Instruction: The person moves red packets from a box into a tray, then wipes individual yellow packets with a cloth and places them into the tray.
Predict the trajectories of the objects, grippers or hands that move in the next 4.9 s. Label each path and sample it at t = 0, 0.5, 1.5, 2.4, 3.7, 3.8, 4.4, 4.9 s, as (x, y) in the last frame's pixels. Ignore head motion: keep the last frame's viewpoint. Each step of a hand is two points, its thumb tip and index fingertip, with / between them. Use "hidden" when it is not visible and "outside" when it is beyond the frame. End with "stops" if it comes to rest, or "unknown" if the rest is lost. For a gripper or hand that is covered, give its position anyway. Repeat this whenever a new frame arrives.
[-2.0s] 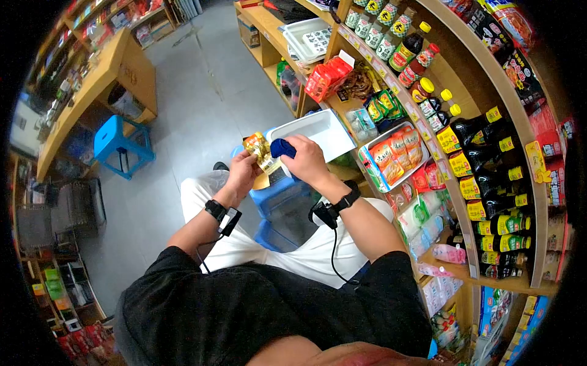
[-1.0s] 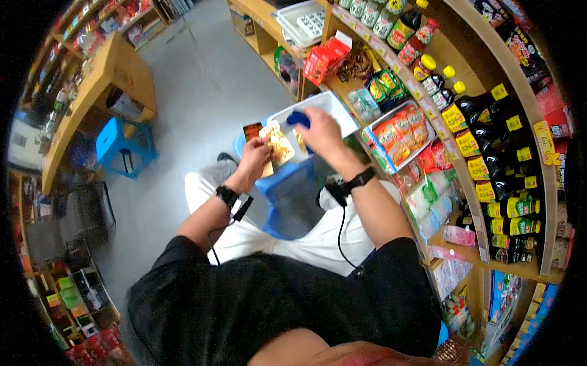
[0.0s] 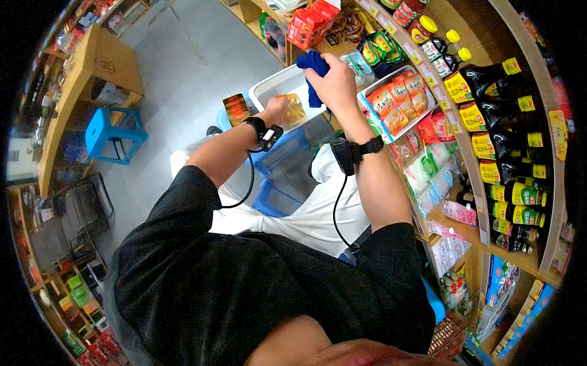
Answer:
dark blue cloth: (313, 68) (309, 69) (311, 78) (306, 79) (272, 94) (265, 100) (258, 114) (272, 90)
yellow snack packet: hidden hidden hidden hidden (263, 121) (264, 123) (271, 137) (264, 118)
left hand: (287, 96)/(288, 97) (291, 98)/(294, 105) (232, 124)/(229, 116) (237, 124)/(231, 125) (253, 116)/(253, 108) (255, 115)/(256, 108) (258, 120)/(262, 111) (250, 113)/(254, 104)
right hand: (306, 65)/(317, 60) (302, 68)/(312, 61) (317, 55)/(307, 57) (310, 58)/(301, 60) (271, 98)/(273, 85) (267, 104)/(267, 89) (261, 108)/(258, 92) (273, 90)/(274, 75)

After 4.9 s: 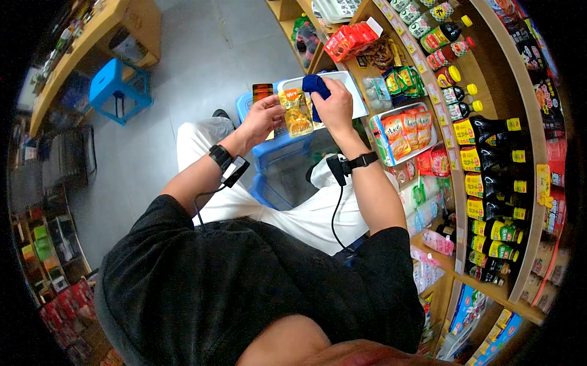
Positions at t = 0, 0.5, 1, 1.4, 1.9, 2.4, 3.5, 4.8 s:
dark blue cloth: (315, 89) (285, 116) (302, 98) (289, 107) (299, 98) (313, 104) (314, 99) (298, 101)
yellow snack packet: (296, 112) (283, 100) (286, 107) (274, 90) (273, 90) (283, 92) (290, 92) (284, 104)
left hand: (285, 104)/(290, 96) (271, 92)/(278, 92) (277, 96)/(280, 91) (268, 87)/(269, 83) (264, 83)/(265, 80) (270, 80)/(273, 75) (274, 85)/(280, 83) (282, 102)/(288, 93)
right hand: (316, 89)/(320, 76) (292, 124)/(284, 111) (304, 101)/(306, 87) (293, 116)/(289, 99) (301, 104)/(301, 90) (315, 91)/(312, 88) (302, 95)/(306, 88) (300, 107)/(301, 91)

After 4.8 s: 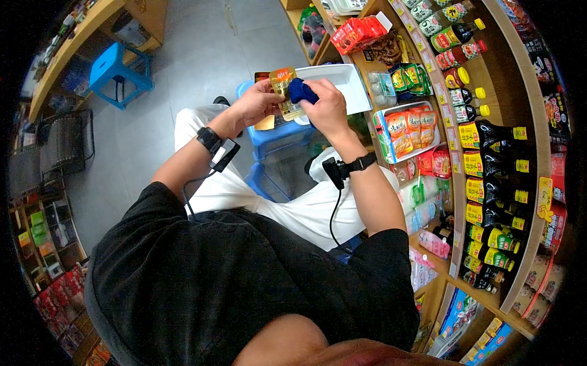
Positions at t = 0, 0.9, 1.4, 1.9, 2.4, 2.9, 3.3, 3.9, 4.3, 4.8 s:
dark blue cloth: (301, 91) (306, 89) (298, 95) (331, 89) (346, 84) (362, 79) (369, 78) (372, 79) stops
yellow snack packet: (286, 93) (293, 114) (290, 103) (284, 95) (292, 94) (309, 95) (316, 100) stops
left hand: (284, 91)/(290, 82) (289, 112)/(297, 102) (286, 95)/(296, 93) (275, 87)/(281, 86) (286, 82)/(289, 86) (306, 83)/(307, 87) (313, 91)/(313, 93) (312, 89)/(312, 93) (309, 91)/(309, 94) (310, 90)/(314, 95)
right hand: (303, 97)/(304, 81) (307, 93)/(310, 81) (302, 100)/(304, 87) (329, 86)/(333, 82) (341, 77)/(346, 76) (362, 65)/(362, 65) (371, 64)/(372, 63) (378, 65)/(376, 63) (378, 67)/(376, 69) (389, 63)/(374, 55)

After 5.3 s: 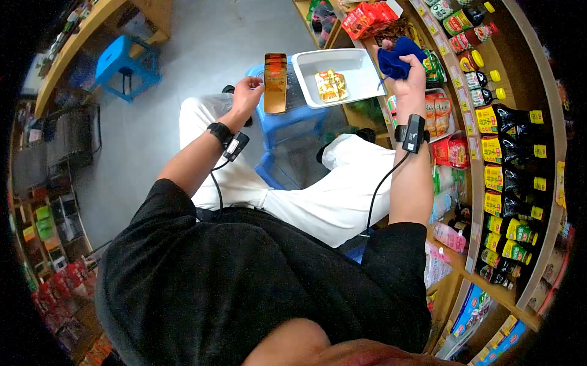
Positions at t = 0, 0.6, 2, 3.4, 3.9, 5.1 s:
dark blue cloth: (398, 59) (400, 61) (379, 55) (396, 61) (384, 64) (349, 36)
yellow snack packet: hidden hidden hidden (271, 63) (294, 59) (332, 54)
left hand: (262, 83)/(259, 79) (264, 79)/(267, 66) (267, 80)/(268, 67) (246, 45)/(250, 47) (271, 38)/(275, 38) (327, 42)/(331, 41)
right hand: (401, 54)/(394, 42) (401, 54)/(397, 43) (380, 44)/(375, 38) (398, 51)/(397, 47) (388, 49)/(383, 50) (347, 40)/(352, 29)

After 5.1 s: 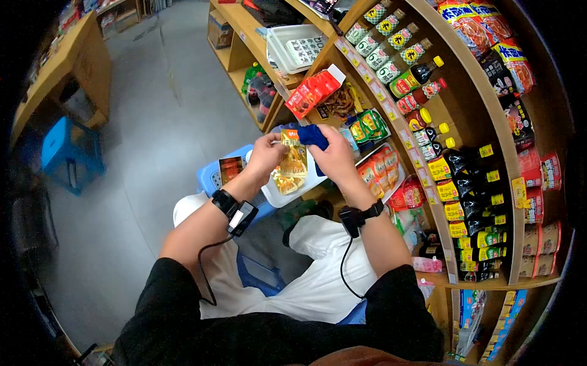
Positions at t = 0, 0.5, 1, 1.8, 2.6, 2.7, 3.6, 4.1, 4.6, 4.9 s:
dark blue cloth: (312, 136) (309, 152) (302, 159) (313, 145) (298, 168) (299, 167) (303, 157) (296, 164) (325, 154) (318, 154)
yellow snack packet: (293, 154) (294, 160) (300, 148) (301, 172) (291, 142) (291, 142) (286, 142) (285, 138) (285, 140) (291, 144)
left hand: (287, 142)/(289, 139) (292, 152)/(299, 148) (299, 158)/(304, 144) (300, 159)/(307, 145) (278, 135)/(289, 131) (280, 136)/(290, 130) (277, 136)/(285, 128) (274, 136)/(280, 126) (271, 135)/(278, 126) (282, 140)/(288, 132)
right hand: (311, 143)/(314, 128) (312, 157)/(312, 141) (306, 164)/(303, 146) (317, 151)/(316, 135) (304, 172)/(296, 158) (305, 171)/(298, 156) (307, 162)/(306, 144) (302, 168)/(297, 150) (320, 144)/(318, 142) (307, 157)/(309, 149)

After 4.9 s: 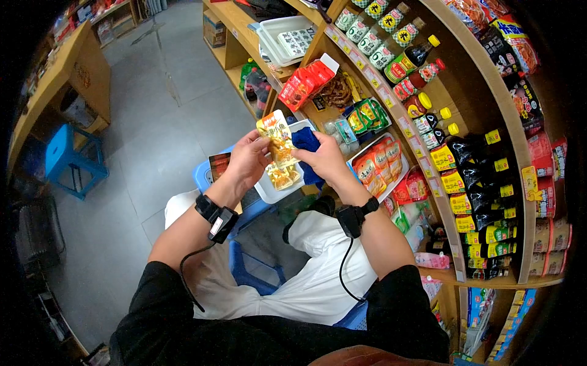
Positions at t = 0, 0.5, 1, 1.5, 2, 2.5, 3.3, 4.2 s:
dark blue cloth: (306, 146) (292, 145) (284, 160) (302, 145) (289, 153) (309, 136) (302, 140) (295, 160)
yellow snack packet: (277, 137) (273, 131) (275, 132) (282, 141) (289, 148) (294, 159) (278, 146) (279, 169)
left hand: (267, 134)/(274, 125) (271, 133)/(281, 125) (270, 136)/(277, 123) (274, 140)/(282, 125) (287, 152)/(294, 139) (288, 160)/(298, 144) (276, 146)/(282, 133) (239, 147)/(240, 146)
right hand: (293, 150)/(296, 142) (285, 156)/(295, 140) (290, 164)/(281, 148) (306, 151)/(302, 133) (292, 157)/(288, 138) (309, 144)/(310, 129) (301, 143)/(305, 133) (285, 159)/(290, 155)

